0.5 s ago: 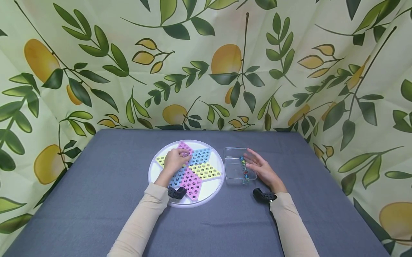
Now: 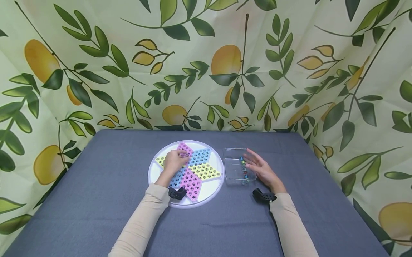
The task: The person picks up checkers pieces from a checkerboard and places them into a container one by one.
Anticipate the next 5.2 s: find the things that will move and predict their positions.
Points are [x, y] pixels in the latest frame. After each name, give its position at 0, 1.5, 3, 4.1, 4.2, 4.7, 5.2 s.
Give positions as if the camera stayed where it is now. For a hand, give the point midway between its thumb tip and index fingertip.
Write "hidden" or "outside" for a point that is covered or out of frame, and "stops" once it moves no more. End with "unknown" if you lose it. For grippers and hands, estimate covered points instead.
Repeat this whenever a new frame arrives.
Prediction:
small checkers marble: hidden [191, 153] [206, 156] [219, 161] [220, 162] [226, 165] [228, 167]
left hand: [189, 156] [192, 154] [208, 158] [221, 163] [223, 163] [229, 166] [230, 167]

